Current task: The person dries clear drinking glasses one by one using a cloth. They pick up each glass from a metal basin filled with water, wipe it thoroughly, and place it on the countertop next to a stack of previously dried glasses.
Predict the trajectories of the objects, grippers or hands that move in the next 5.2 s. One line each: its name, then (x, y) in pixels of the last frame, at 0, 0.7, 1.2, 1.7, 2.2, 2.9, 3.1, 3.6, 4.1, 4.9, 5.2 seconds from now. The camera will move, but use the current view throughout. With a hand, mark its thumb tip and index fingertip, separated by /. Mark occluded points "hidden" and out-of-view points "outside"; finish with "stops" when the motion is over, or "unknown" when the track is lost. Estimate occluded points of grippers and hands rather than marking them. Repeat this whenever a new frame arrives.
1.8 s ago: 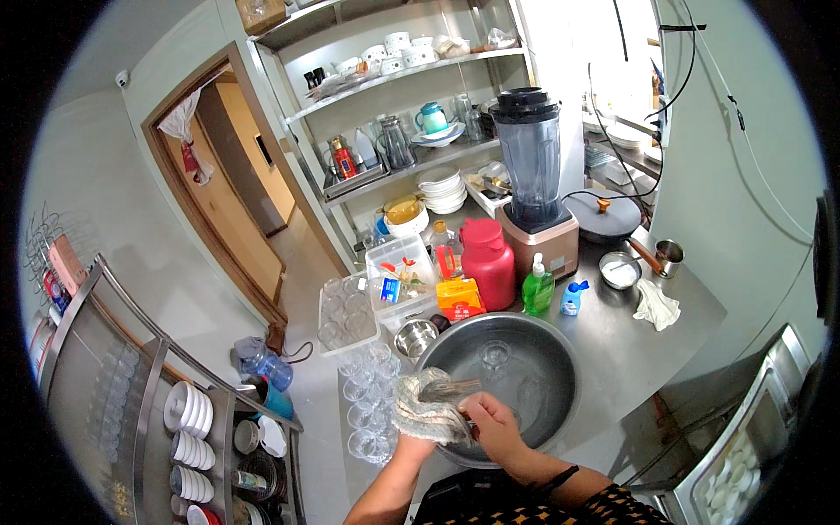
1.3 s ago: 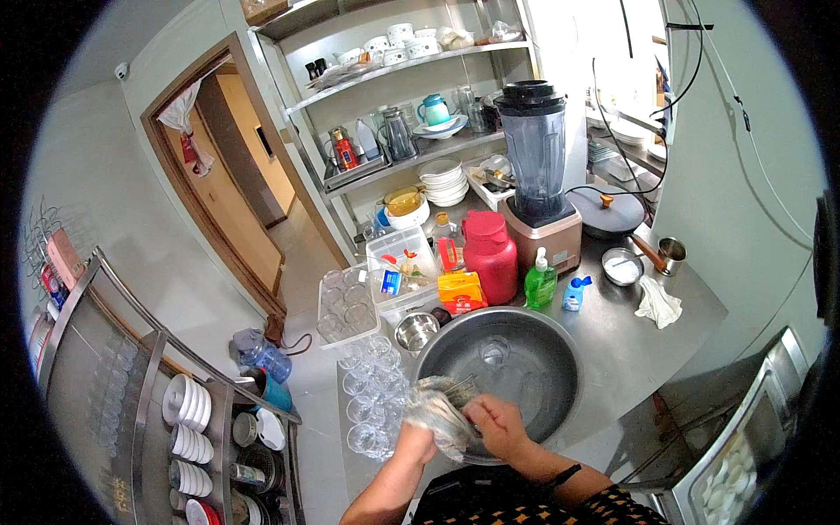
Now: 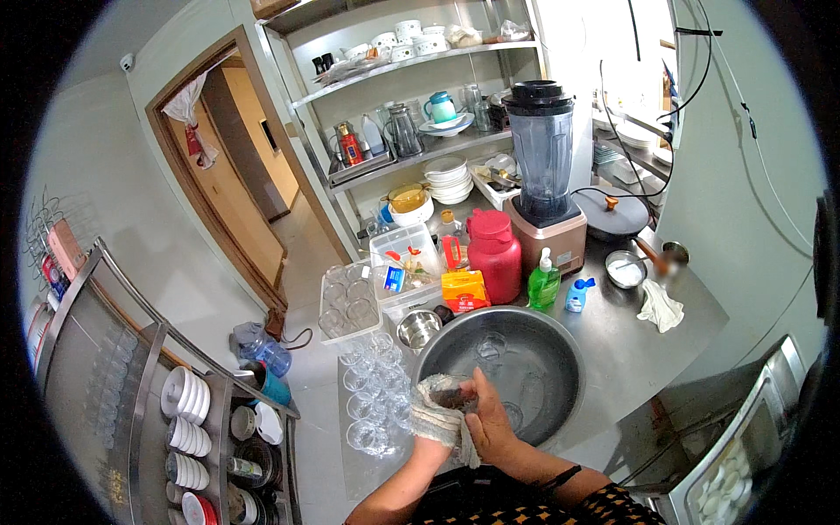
striped knitted cloth: (437, 413) (436, 415) (421, 420) (434, 430) (425, 425) (427, 419) (420, 419) (432, 426) (421, 420) stops
clear drinking glass: (453, 396) (451, 395) (445, 409) (445, 401) (451, 411) (452, 408) (451, 417) (457, 413) (443, 412) (443, 407) (456, 406)
left hand: (458, 401)/(456, 386) (456, 399)/(460, 388) (424, 398)/(449, 394) (449, 401)/(455, 387) (435, 396)/(455, 394) (430, 396)/(448, 388) (414, 396)/(436, 390) (430, 398)/(450, 390) (414, 401)/(435, 390) (418, 399)/(443, 390) (419, 398)/(442, 391)
right hand: (457, 419)/(477, 372) (453, 420)/(481, 365) (447, 444)/(460, 382) (450, 425)/(471, 374) (446, 440)/(472, 376) (452, 435)/(475, 374) (452, 440)/(472, 380) (471, 409)/(476, 386) (446, 436)/(465, 385) (443, 444)/(467, 386) (459, 440)/(468, 384)

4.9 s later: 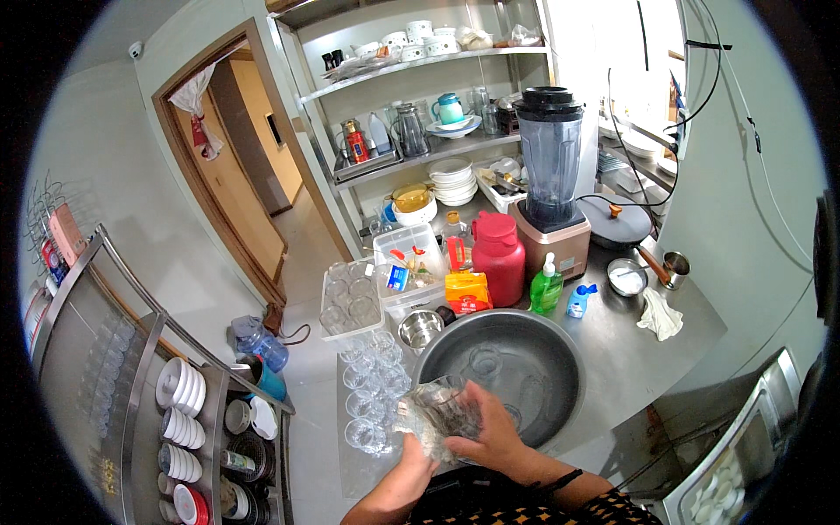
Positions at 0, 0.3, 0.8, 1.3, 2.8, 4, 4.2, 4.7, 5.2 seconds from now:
striped knitted cloth: (423, 425) (425, 424) (457, 434) (441, 407) (429, 413) (428, 416) (423, 421) (421, 446) (397, 477)
clear drinking glass: (446, 407) (459, 406) (475, 417) (471, 423) (462, 415) (468, 426) (465, 429) (456, 414) (408, 457)
left hand: (421, 398)/(446, 390) (422, 397)/(445, 391) (463, 423)/(472, 407) (458, 411)/(458, 402) (451, 413)/(447, 402) (450, 420)/(449, 404) (443, 422)/(445, 402) (419, 424)/(437, 409) (388, 454)/(416, 440)
right hand: (445, 443)/(471, 386) (461, 440)/(473, 384) (477, 446)/(481, 396) (478, 440)/(481, 391) (479, 424)/(476, 384) (479, 418)/(471, 402) (478, 418)/(468, 409) (470, 432)/(476, 393) (431, 480)/(420, 440)

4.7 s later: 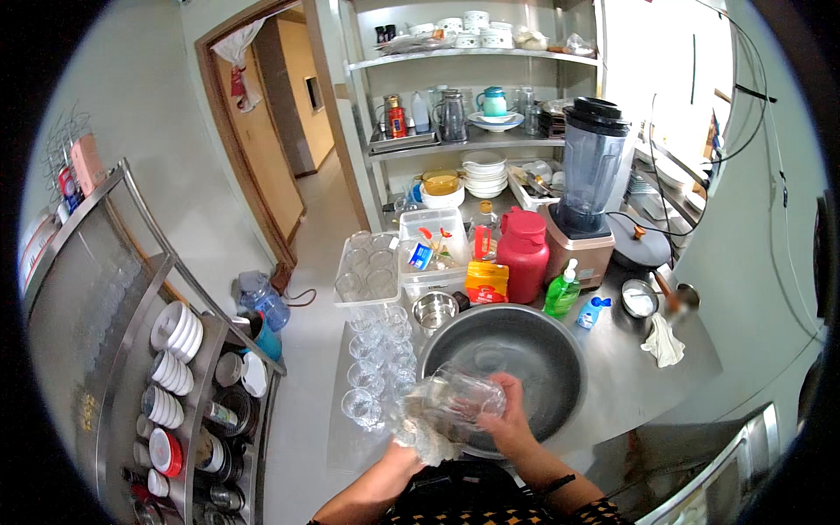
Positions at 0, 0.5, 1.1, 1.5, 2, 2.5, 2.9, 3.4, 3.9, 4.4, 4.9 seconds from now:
striped knitted cloth: (423, 425) (392, 453) (363, 471) (345, 466) (373, 459) (386, 450) (383, 446) (381, 443) (362, 441) (389, 409) (400, 403)
clear drinking glass: (465, 398) (410, 434) (389, 439) (394, 428) (404, 425) (406, 416) (398, 409) (396, 402) stops
left hand: (426, 403)/(445, 390) (388, 428)/(417, 418) (355, 450)/(369, 446) (330, 448)/(346, 450) (366, 441)/(383, 442) (377, 431)/(393, 431) (371, 426)/(391, 424) (372, 421)/(392, 419) (351, 432)/(372, 421) (371, 398)/(393, 376) (442, 393)/(446, 367)
right hand: (476, 418)/(486, 381) (425, 461)/(423, 419) (401, 458)/(407, 445) (398, 451)/(406, 437) (409, 442)/(419, 432) (411, 431)/(415, 424) (403, 421)/(405, 418) (400, 414)/(402, 409) (385, 438)/(384, 418) (412, 434)/(405, 419) (481, 382)/(482, 370)

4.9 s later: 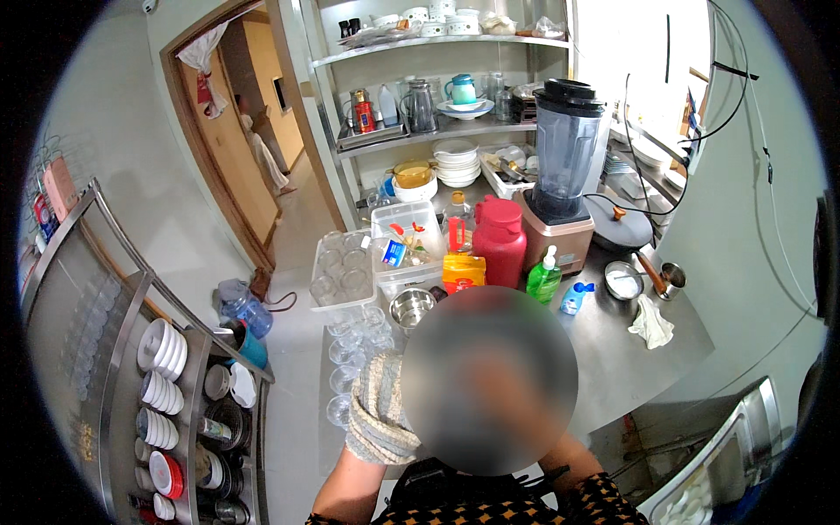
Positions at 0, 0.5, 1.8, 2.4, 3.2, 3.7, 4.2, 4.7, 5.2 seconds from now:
striped knitted cloth: (381, 411) (383, 417) (412, 399) (402, 402) (438, 401) (420, 406) (422, 405) (413, 401) (413, 398)
clear drinking glass: hidden hidden (451, 366) (442, 392) (448, 390) (451, 405) (459, 380) (453, 390) (444, 384)
left hand: (423, 397)/(424, 370) (429, 403)/(426, 372) (438, 386)/(438, 369) (401, 363)/(426, 372) (453, 397)/(457, 378) (459, 387)/(475, 370) (439, 375)/(447, 369) (431, 371)/(447, 365) (410, 366)/(433, 356)
right hand: (463, 381)/(463, 368) (483, 369)/(484, 370) (462, 391)/(455, 389) (471, 395)/(459, 404) (462, 416)/(468, 412) (473, 405)/(468, 416) (460, 400)/(462, 396) (473, 398)/(466, 404) (425, 434)/(434, 400)

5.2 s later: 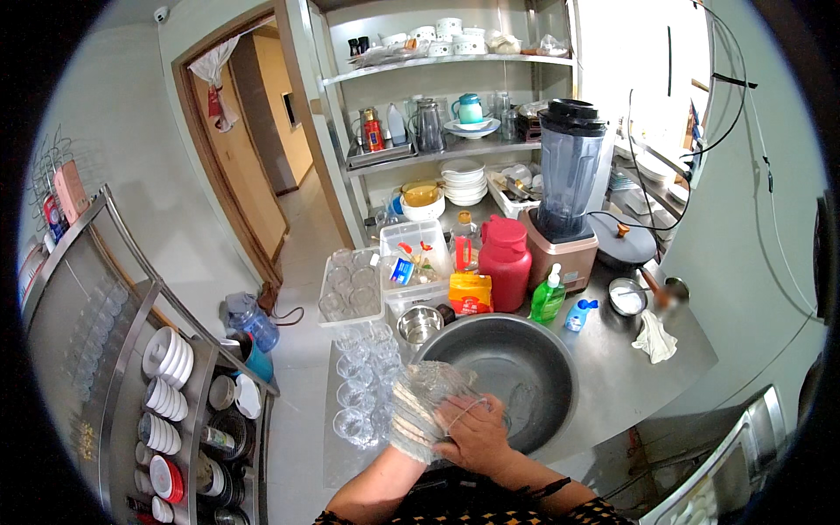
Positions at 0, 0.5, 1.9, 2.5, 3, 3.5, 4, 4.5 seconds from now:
striped knitted cloth: (420, 411) (413, 413) (431, 418) (422, 419) (418, 426) (419, 420) (434, 428) (424, 414)
clear drinking glass: (450, 398) (441, 391) (462, 403) (458, 397) (462, 396) (469, 395) (472, 410) (465, 415)
left hand: (418, 380)/(440, 370) (415, 379)/(435, 370) (451, 384)/(468, 381) (436, 379)/(455, 373) (457, 392)/(466, 376) (442, 390)/(454, 376) (453, 404)/(471, 395) (432, 393)/(449, 386)
right hand: (431, 445)/(440, 412) (426, 445)/(429, 410) (477, 417)/(469, 424) (449, 422)/(490, 367) (456, 425)/(479, 368) (462, 423)/(483, 368) (466, 439)/(479, 379) (471, 432)/(479, 378)

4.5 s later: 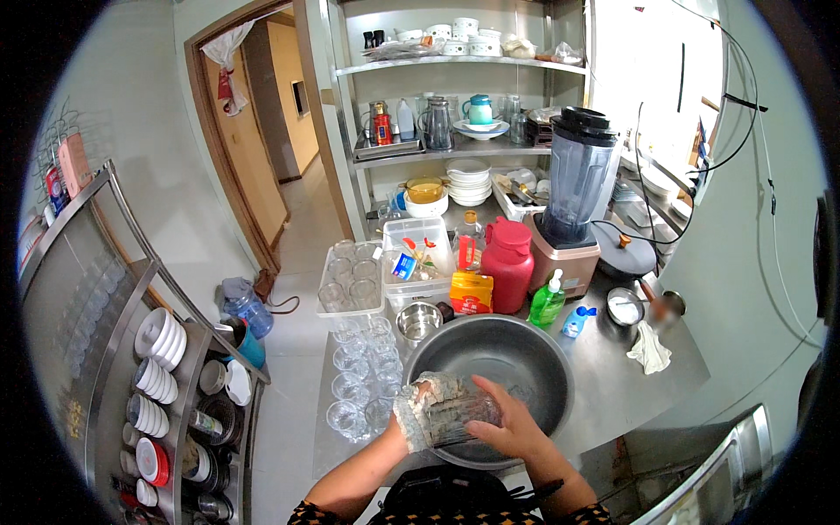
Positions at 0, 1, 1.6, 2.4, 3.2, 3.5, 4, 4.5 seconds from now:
striped knitted cloth: (420, 411) (416, 414) (420, 409) (414, 403) (435, 433) (426, 421) (429, 418) (413, 400)
clear drinking glass: (462, 413) (459, 406) (458, 411) (477, 393) (469, 400) (469, 408) (472, 403) (495, 389)
left hand: (430, 390)/(447, 384) (432, 391)/(448, 383) (430, 386)/(447, 382) (424, 383)/(434, 369) (461, 427)/(473, 417) (445, 400)/(457, 393) (436, 399)/(445, 391) (418, 376)/(438, 367)
right hand: (468, 431)/(478, 377) (470, 425)/(480, 376) (475, 422)/(474, 381) (504, 387)/(495, 370) (481, 414)/(491, 374) (464, 435)/(486, 380) (462, 428)/(482, 378) (496, 413)/(516, 373)

